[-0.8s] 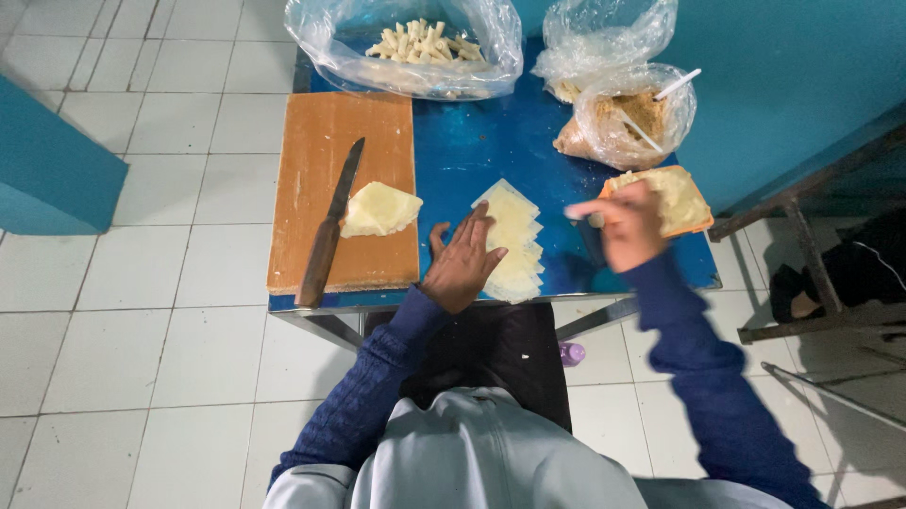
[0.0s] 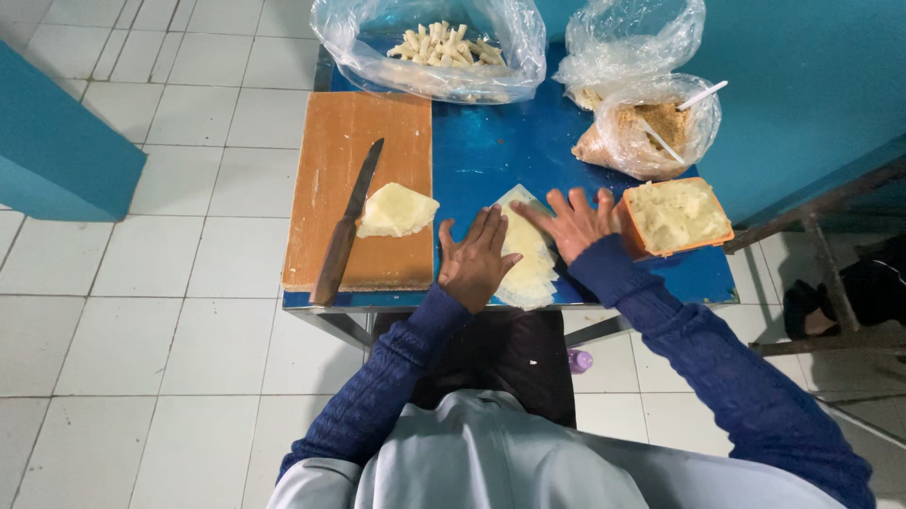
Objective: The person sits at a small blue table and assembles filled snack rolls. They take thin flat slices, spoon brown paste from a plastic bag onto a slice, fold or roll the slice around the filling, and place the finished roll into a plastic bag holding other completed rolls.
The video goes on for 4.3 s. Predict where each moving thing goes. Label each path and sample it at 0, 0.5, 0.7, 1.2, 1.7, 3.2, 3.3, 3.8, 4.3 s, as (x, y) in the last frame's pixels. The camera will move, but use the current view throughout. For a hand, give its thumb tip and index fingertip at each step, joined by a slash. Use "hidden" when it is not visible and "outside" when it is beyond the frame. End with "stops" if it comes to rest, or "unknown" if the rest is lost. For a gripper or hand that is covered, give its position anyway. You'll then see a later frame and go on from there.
white plastic spoon: (661, 141) (661, 141) (661, 141) (656, 138) (652, 134) (662, 177) (620, 214) (549, 292) (550, 304)
left hand: (518, 256)/(501, 217) (518, 254)/(500, 216) (517, 254)/(501, 216) (514, 244)/(502, 216) (497, 261)/(494, 236) (494, 286)/(481, 276) (494, 288)/(481, 279) (496, 283)/(493, 284) (498, 289)/(495, 277)
right hand: (565, 220)/(513, 202) (559, 211)/(513, 183) (557, 220)/(511, 190) (631, 156)/(624, 141) (666, 152)/(682, 150) (697, 196)/(693, 187) (664, 232)/(660, 223) (589, 307)/(584, 300) (593, 336)/(582, 318)

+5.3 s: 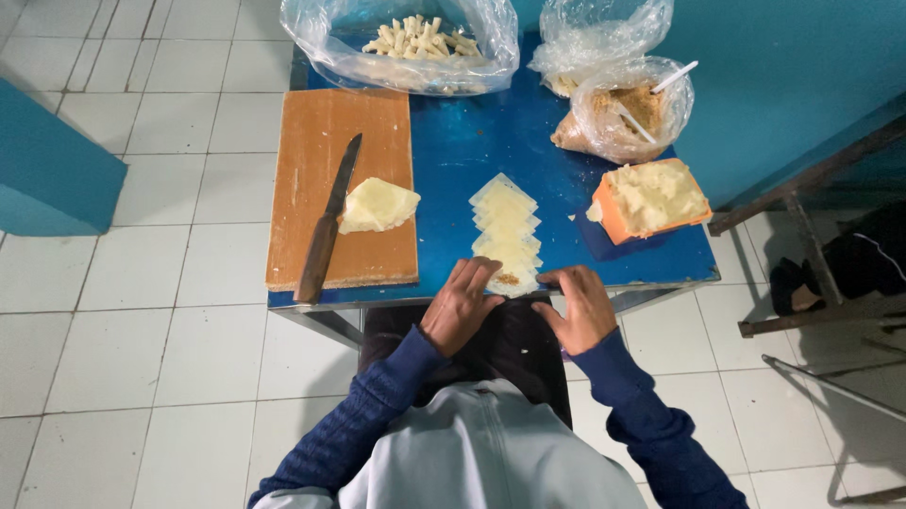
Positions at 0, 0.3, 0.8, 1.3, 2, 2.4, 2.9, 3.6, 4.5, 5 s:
thin pale yellow wrapper slice: (511, 281) (517, 283) (509, 283) (510, 275) (504, 274) (507, 272) (507, 267) (505, 237) hidden hidden
left hand: (500, 302)/(501, 263) (512, 307)/(509, 262) (509, 300)/(500, 266) (498, 275)/(499, 271) (502, 267)/(499, 264) (500, 261)/(498, 260) (500, 267)/(501, 254) (493, 287)/(498, 260) (481, 263)/(468, 254) (480, 262)/(469, 255)
right hand: (537, 302)/(543, 278) (533, 293)/(543, 272) (523, 294)/(526, 258) (523, 274)/(521, 264) (512, 275)/(515, 269) (513, 271)/(517, 262) (531, 279)/(514, 250) (510, 239)/(512, 192) (631, 124)/(646, 124) (646, 113)/(650, 115)

